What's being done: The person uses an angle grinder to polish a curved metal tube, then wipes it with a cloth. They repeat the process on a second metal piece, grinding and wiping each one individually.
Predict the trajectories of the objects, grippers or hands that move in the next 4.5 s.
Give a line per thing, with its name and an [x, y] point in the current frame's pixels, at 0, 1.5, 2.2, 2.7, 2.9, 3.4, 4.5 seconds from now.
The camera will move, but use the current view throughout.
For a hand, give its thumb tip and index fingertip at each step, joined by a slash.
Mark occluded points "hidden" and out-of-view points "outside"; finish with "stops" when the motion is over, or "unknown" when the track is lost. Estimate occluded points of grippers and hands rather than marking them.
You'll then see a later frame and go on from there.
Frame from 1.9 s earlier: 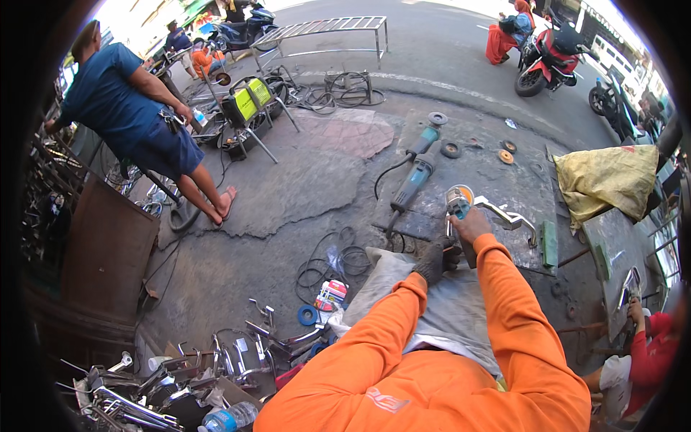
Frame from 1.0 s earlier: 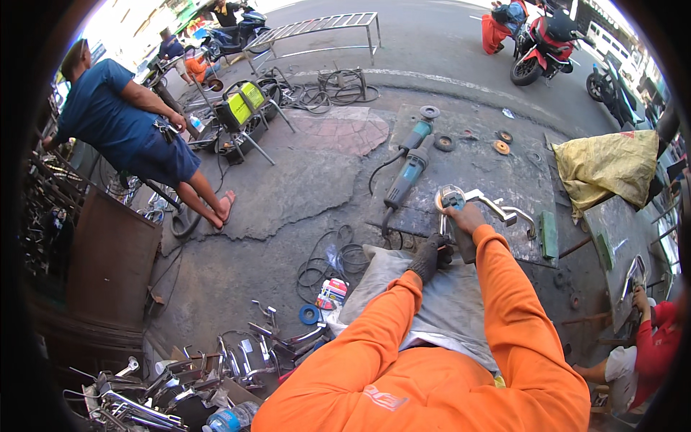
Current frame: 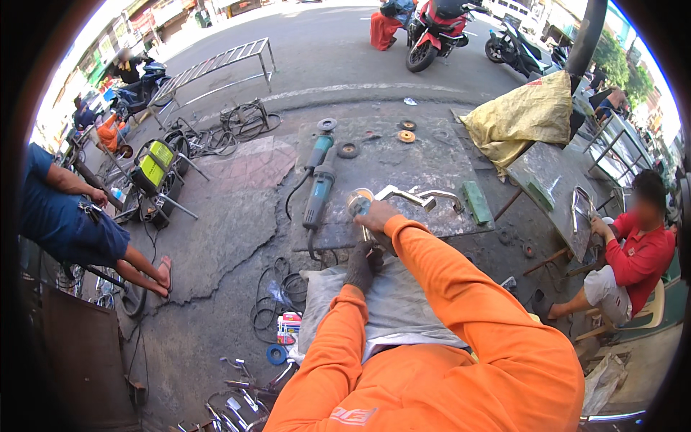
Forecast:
small teal angle grinder with orange disc: [366, 211] [380, 227] [379, 225] [380, 234] [380, 244] [375, 228] [379, 201]
right hand: [355, 220]/[374, 214] [369, 233]/[385, 234] [366, 230]/[387, 229] [368, 241]/[388, 239] [369, 251]/[386, 248] [362, 235]/[381, 232] [367, 207]/[386, 206]

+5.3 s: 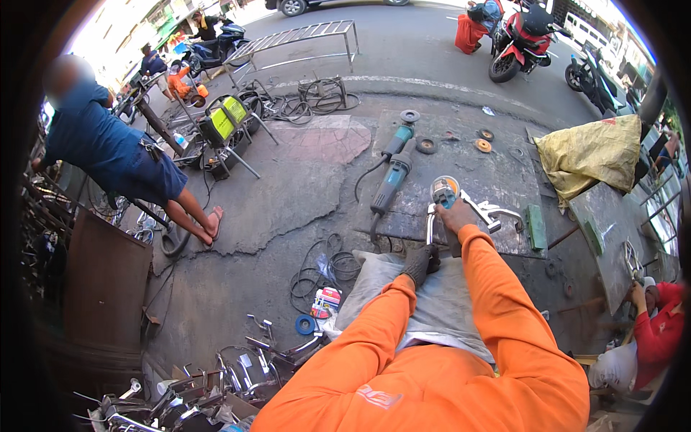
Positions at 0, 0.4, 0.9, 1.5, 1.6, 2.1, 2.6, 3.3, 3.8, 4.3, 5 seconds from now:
small teal angle grinder with orange disc: [448, 204] [441, 203] [438, 203] [418, 210] [419, 208] [459, 207] [430, 215] [437, 217] [431, 220] [464, 223] [432, 210]
bent chrome metal tube bracket: [464, 198] [462, 195] [461, 196] [460, 197] [460, 197] [450, 212] [464, 209] [470, 213] [451, 206] [445, 204] [458, 209]
left hand: [435, 247]/[435, 249] [436, 250]/[434, 249] [435, 265]/[432, 255] [433, 261]/[426, 254] [433, 260]/[426, 254] [438, 265]/[438, 264] [445, 273]/[445, 260] [451, 272]/[458, 265] [441, 268]/[447, 263] [441, 271]/[445, 265] [443, 273]/[442, 271]
right hand: [433, 209]/[454, 207] [430, 208]/[447, 209] [427, 206]/[443, 210] [409, 215]/[426, 213] [410, 217]/[428, 214] [447, 211]/[464, 215] [422, 223]/[437, 221] [428, 223]/[442, 222] [424, 227]/[437, 224] [452, 228]/[471, 226] [421, 213]/[436, 215]

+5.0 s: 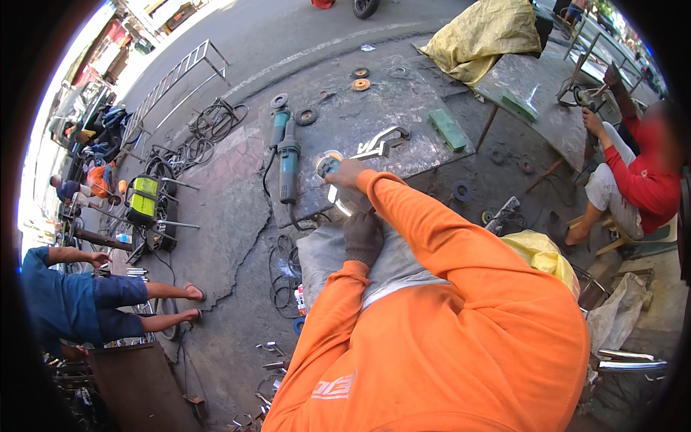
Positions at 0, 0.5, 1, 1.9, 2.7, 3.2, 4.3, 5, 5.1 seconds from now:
small teal angle grinder with orange disc: [335, 172] [354, 144] [361, 127] [340, 168] [329, 178] [336, 158] [344, 184] stops
bent chrome metal tube bracket: [355, 158] [341, 161] [339, 161] [342, 171] [337, 171] [338, 172] [341, 160] stops
left hand: [375, 221]/[373, 220] [380, 220]/[379, 219] [381, 220]/[381, 218] [381, 219]/[381, 212] [381, 220]/[381, 216] [379, 220]/[380, 215] [379, 218]/[379, 212] stops
right hand: [325, 181]/[344, 173] [343, 154]/[359, 147] [354, 143]/[370, 130] [330, 181]/[350, 166] [326, 184]/[335, 169] [326, 173]/[342, 159] [341, 198]/[346, 178] stops

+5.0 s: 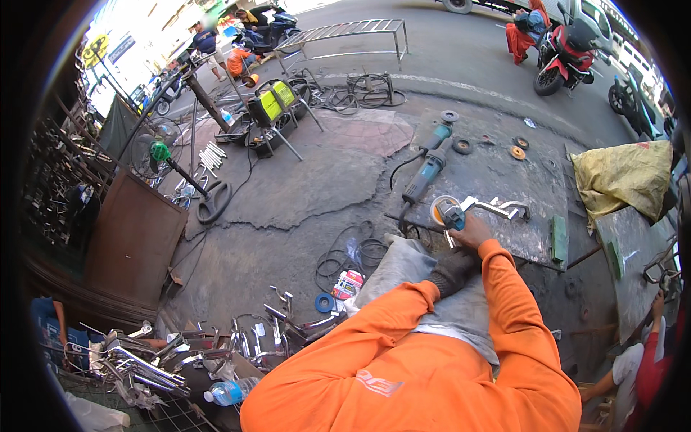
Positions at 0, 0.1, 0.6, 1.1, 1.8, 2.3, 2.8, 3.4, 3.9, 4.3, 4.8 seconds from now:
small teal angle grinder with orange disc: [456, 220] [455, 221] [466, 216] [454, 219] [451, 215] [479, 195] [458, 212] [453, 214] [475, 195] [459, 210] [458, 214]
right hand: [448, 232]/[464, 219] [448, 233]/[463, 221] [457, 222]/[476, 218] [445, 226]/[462, 225] [443, 224]/[461, 220] [467, 202]/[479, 201] [450, 220]/[464, 218] [445, 222]/[463, 217] [464, 202]/[478, 203] [447, 216]/[465, 215] [447, 222]/[465, 221]

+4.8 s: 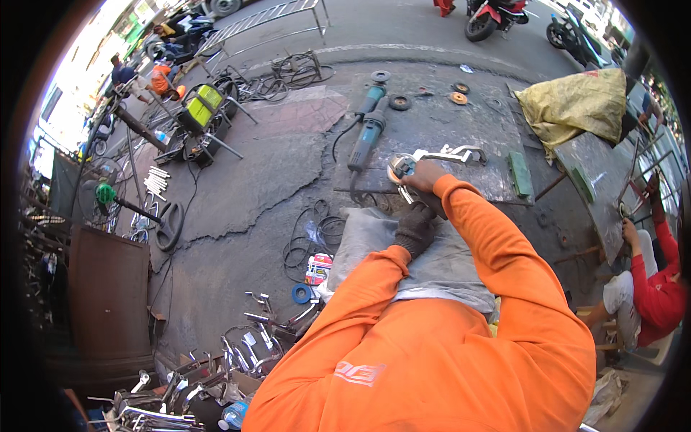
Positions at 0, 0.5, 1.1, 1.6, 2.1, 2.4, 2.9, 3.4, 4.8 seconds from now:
small teal angle grinder with orange disc: [409, 171] [423, 153] [416, 163] [415, 166] [426, 147] [402, 175] [423, 149] [429, 147] [436, 145]
bent chrome metal tube bracket: [421, 153] [412, 165] [422, 158] [426, 155] [417, 158] [422, 153] [416, 160] [421, 153] [422, 153]
right hand: [400, 182]/[419, 176] [412, 161]/[430, 154] [406, 171]/[424, 161] [407, 173]/[425, 166] [412, 157]/[431, 157] [397, 186]/[413, 175] [413, 157]/[430, 155] [418, 154]/[435, 153] [425, 156]/[444, 149]

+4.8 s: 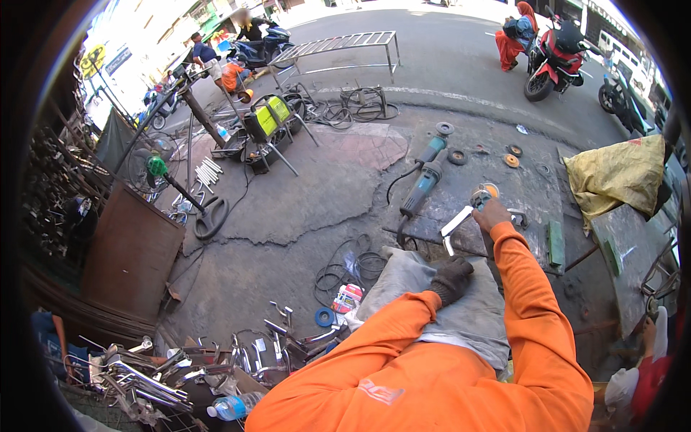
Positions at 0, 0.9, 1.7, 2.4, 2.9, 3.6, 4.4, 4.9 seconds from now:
small teal angle grinder with orange disc: [484, 204] [476, 217] [460, 228] [467, 218] [481, 205] [467, 216] [453, 231] [449, 232]
bent chrome metal tube bracket: [470, 210] [461, 216] [471, 211] [459, 220] [467, 210] [460, 220] [470, 209] [470, 209]
right hand: [472, 212]/[490, 209] [466, 224]/[485, 219] [450, 234]/[467, 231] [457, 222]/[475, 218] [471, 211]/[490, 206] [459, 223]/[476, 218] [446, 242]/[460, 230] [444, 245]/[460, 230]

